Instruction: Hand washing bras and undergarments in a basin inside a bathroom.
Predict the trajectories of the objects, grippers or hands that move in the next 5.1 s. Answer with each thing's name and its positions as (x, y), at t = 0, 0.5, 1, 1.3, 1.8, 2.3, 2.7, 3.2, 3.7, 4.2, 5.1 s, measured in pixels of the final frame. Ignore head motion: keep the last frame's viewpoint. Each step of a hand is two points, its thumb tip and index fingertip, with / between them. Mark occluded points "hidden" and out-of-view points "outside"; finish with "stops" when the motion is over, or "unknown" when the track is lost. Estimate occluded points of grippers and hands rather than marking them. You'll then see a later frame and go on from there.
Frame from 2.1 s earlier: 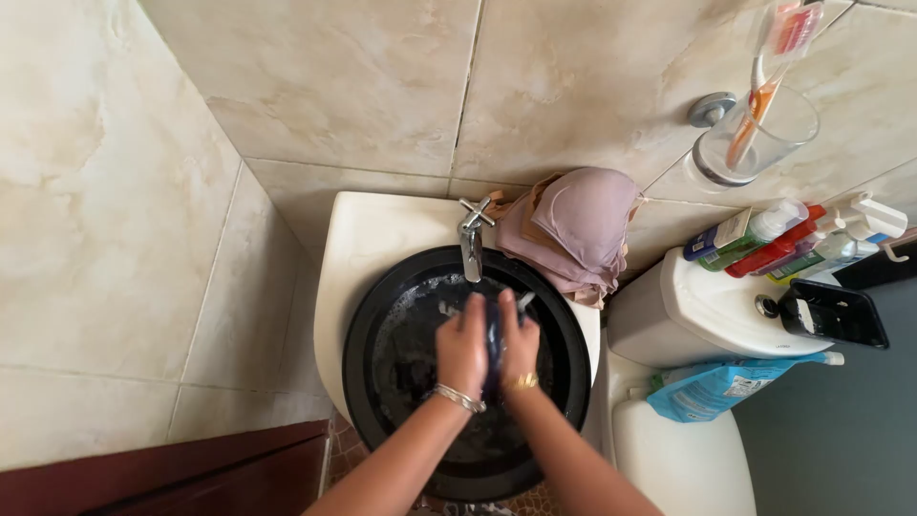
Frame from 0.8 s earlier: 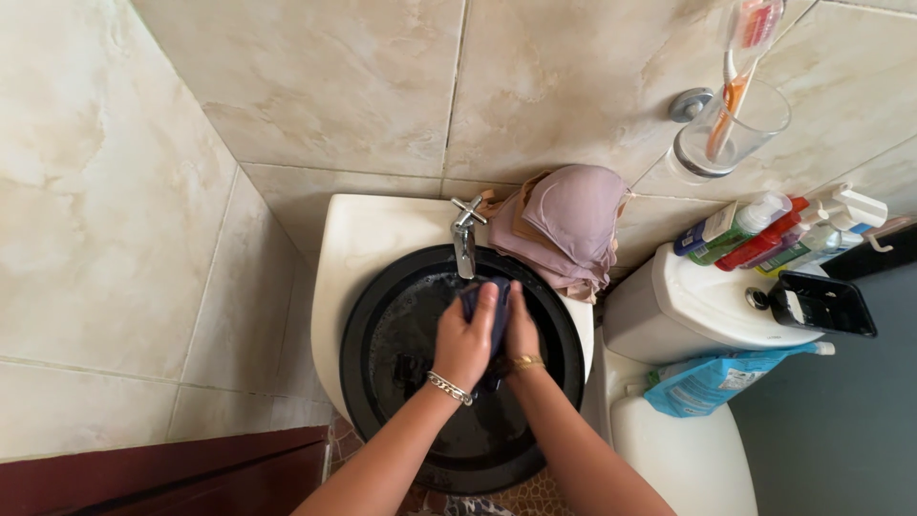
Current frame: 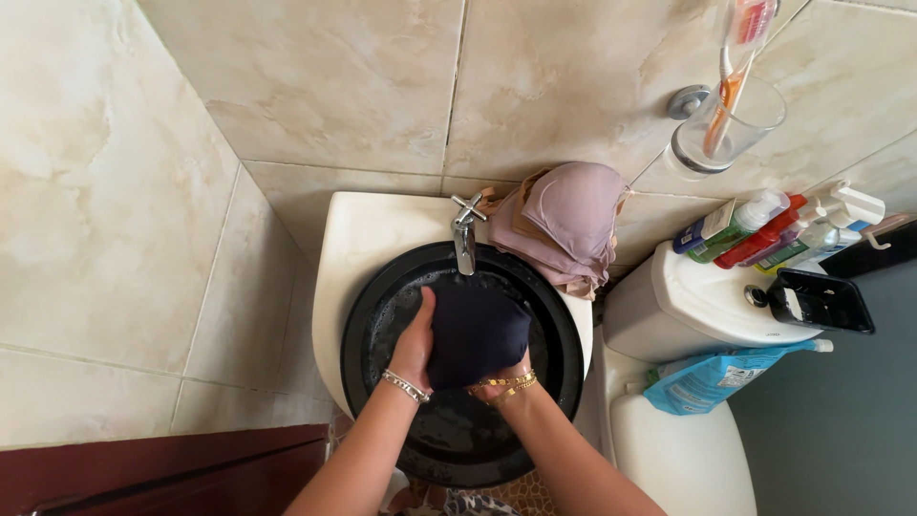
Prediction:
navy blue bra: (477, 334) (525, 341) (477, 337) (472, 344) (537, 303) (540, 318) (549, 339) (494, 358) (484, 273) (375, 221) (364, 203)
mauve bra with beige straps: (576, 209) (576, 209) (576, 209) (576, 209) (576, 209) (576, 209) (576, 209) (576, 209) (576, 209) (576, 209) (623, 212)
left hand: (427, 290)/(471, 302) (536, 362)/(514, 346) (512, 277)/(499, 308) (530, 279)/(505, 299) (553, 304)/(541, 287) (478, 303)/(505, 305) (500, 241)/(505, 286) (538, 354)/(523, 357) (440, 199)/(462, 244) (343, 210)/(329, 213) (334, 217)/(343, 213)
right hand: (503, 311)/(471, 307) (554, 297)/(493, 304) (474, 360)/(483, 338) (496, 363)/(477, 334) (583, 263)/(479, 277) (571, 288)/(567, 276) (511, 312)/(529, 345) (467, 432)/(473, 417) (497, 251)/(501, 233) (488, 233)/(495, 211) (620, 230)/(646, 206)

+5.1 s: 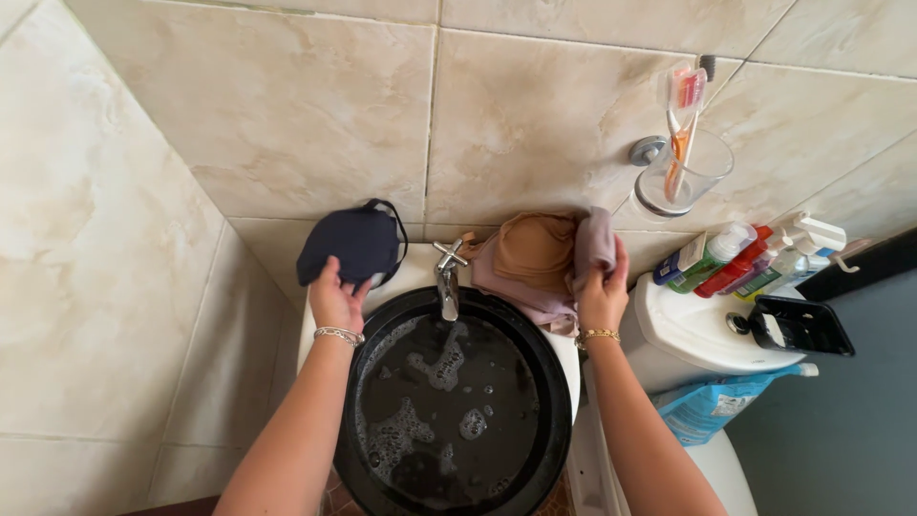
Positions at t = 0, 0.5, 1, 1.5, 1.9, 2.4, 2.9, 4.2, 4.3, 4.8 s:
navy blue bra: (351, 247) (372, 260) stops
mauve bra with beige straps: (595, 247) (700, 295) (488, 375) (454, 346) (448, 333) (454, 372) (445, 363) (444, 376) (471, 369) (446, 378)
left hand: (323, 261)/(332, 256) (358, 303)/(348, 322) (431, 354)/(426, 355) (443, 429)/(417, 355) (440, 378)/(408, 353) (435, 368)/(434, 361) (439, 321)/(458, 342) (445, 330)/(459, 347) (449, 340)/(467, 357) (423, 365)/(416, 371)
right hand: (596, 262)/(618, 239) (732, 327)/(749, 309) (452, 419)/(457, 369) (427, 390)/(434, 342) (445, 341)/(457, 328) (472, 339)/(475, 347) (469, 349)/(459, 353) (464, 339)/(475, 368) (478, 318)/(487, 347) (456, 351)/(492, 334)

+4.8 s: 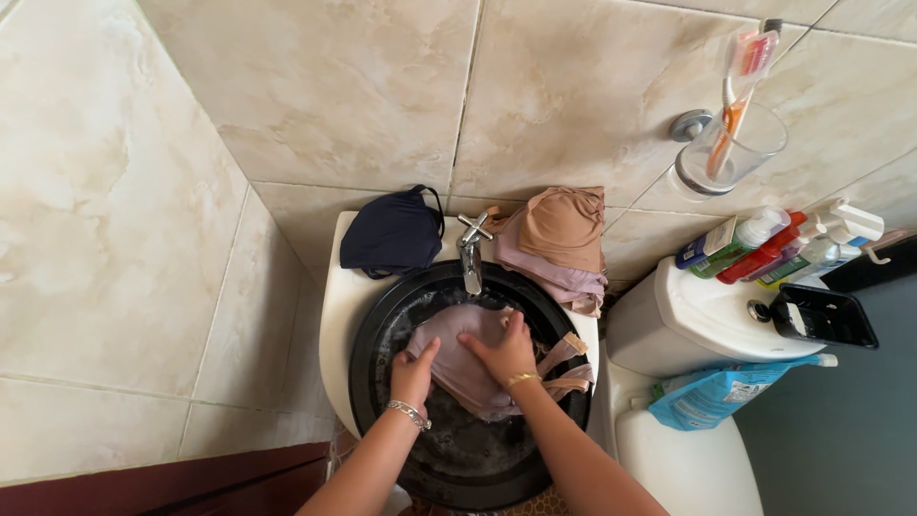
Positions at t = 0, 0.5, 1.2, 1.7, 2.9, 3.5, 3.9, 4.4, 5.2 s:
mauve bra with beige straps: (464, 354) (469, 368) (462, 355) (470, 365) (495, 348) (490, 353) (469, 350) (481, 353) (485, 332)
left hand: (436, 340)/(428, 346) (445, 317)/(476, 330) (431, 337)/(423, 339) (435, 317)/(468, 332) (444, 318)/(454, 321) (464, 331)/(486, 342) (439, 321)/(427, 333) (472, 362)/(460, 325) (479, 316)/(486, 322)
right hand: (470, 327)/(506, 313) (478, 340)/(466, 349) (479, 322)/(501, 319) (495, 324)/(484, 344) (524, 355)/(520, 336) (500, 294)/(498, 316) (482, 344)/(509, 323) (531, 341)/(521, 337) (495, 297)/(494, 302)

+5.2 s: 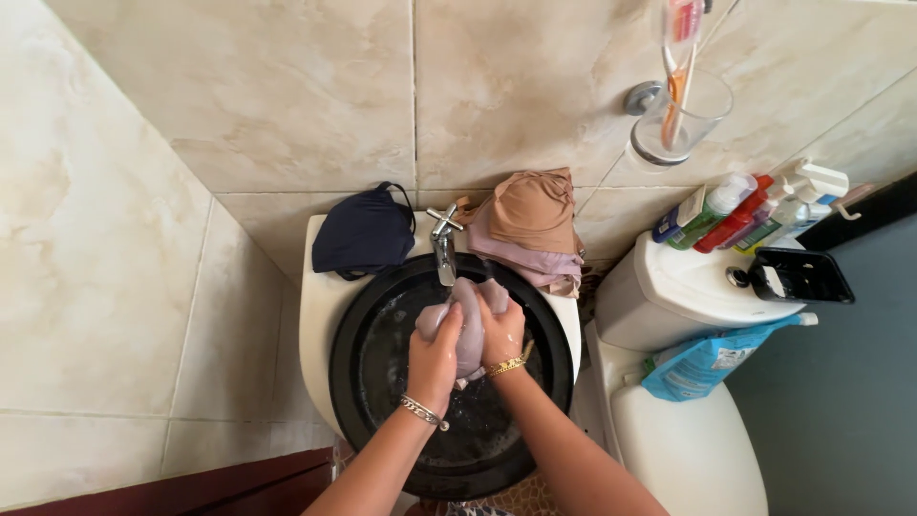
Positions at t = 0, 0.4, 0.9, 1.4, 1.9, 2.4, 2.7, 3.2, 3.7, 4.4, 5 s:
mauve bra with beige straps: (466, 325) (456, 337) (465, 344) (477, 343) (471, 339) (440, 357) (469, 314) (450, 336) (458, 336) (462, 358) (488, 336)
left hand: (456, 311)/(465, 316) (443, 339)/(416, 330) (425, 314)/(467, 318) (474, 342)/(463, 326) (417, 315)/(443, 336) (488, 337)/(495, 328) (420, 284)/(441, 293) (470, 371)/(446, 298) (455, 344)/(450, 323) (451, 348)/(445, 332) (509, 385)/(465, 308)
right hand: (473, 290)/(474, 295) (460, 322)/(499, 312) (497, 305)/(483, 303) (513, 326)/(439, 356) (500, 316)/(485, 305) (442, 375)/(433, 357) (505, 296)/(493, 300) (455, 341)/(453, 304) (434, 330)/(457, 318) (481, 352)/(492, 332) (519, 302)/(487, 298)

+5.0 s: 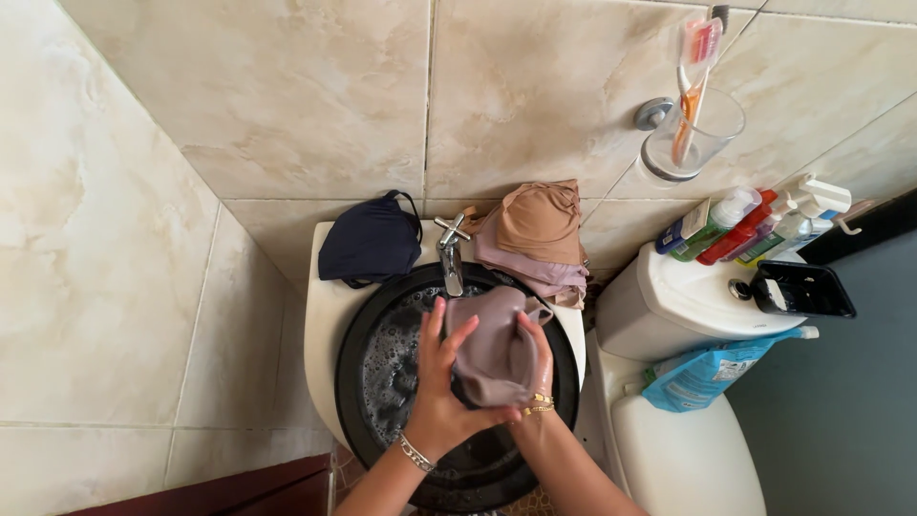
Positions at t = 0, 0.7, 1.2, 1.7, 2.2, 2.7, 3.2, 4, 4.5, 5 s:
mauve bra with beige straps: (494, 347) (472, 348) (474, 338) (470, 339) (454, 314) (453, 317) (469, 335) (476, 362) (493, 350) (472, 333)
left hand: (516, 398)/(474, 320) (412, 304)/(434, 313) (468, 303)/(483, 325) (450, 338)/(420, 302) (472, 399)/(454, 317) (410, 342)/(430, 311) (460, 320)/(453, 297) (434, 316)/(472, 324) (510, 346)/(483, 285) (455, 292)/(469, 304)
right hand: (525, 312)/(492, 308) (478, 339)/(480, 344) (470, 338)/(469, 326) (502, 354)/(502, 321) (441, 353)/(464, 310) (487, 342)/(468, 320) (514, 337)/(500, 327) (504, 326)/(469, 324) (550, 315)/(466, 318) (468, 344)/(472, 330)

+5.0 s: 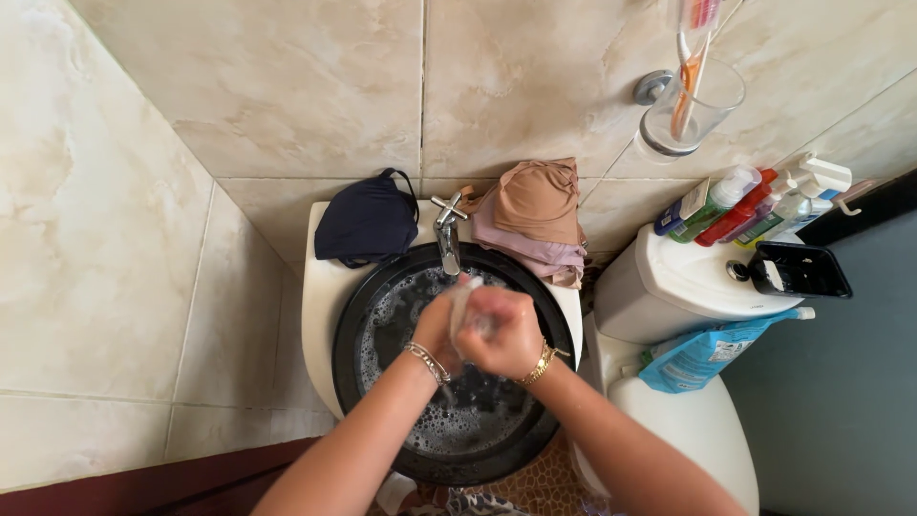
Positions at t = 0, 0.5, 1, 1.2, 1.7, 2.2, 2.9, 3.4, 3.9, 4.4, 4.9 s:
mauve bra with beige straps: (470, 315) (437, 301) (435, 339) (439, 325) (491, 345) (472, 347) (477, 342) (492, 343) (471, 348) (492, 340) (468, 346)
left hand: (453, 275)/(467, 287) (422, 279)/(420, 282) (483, 394)/(486, 340) (476, 340)/(482, 312) (475, 370)/(496, 357) (502, 289)/(498, 308) (475, 397)/(495, 341) (501, 361)/(494, 345) (426, 302)/(461, 304) (505, 339)/(495, 316) (477, 306)/(486, 313)
right hand: (466, 325)/(470, 311) (525, 287)/(517, 288) (532, 332)/(518, 340) (521, 345)/(498, 362) (543, 293)/(492, 301) (459, 367)/(466, 354) (529, 324)/(523, 323) (555, 309)/(484, 316) (501, 306)/(463, 312) (542, 293)/(469, 303) (461, 359)/(464, 339)

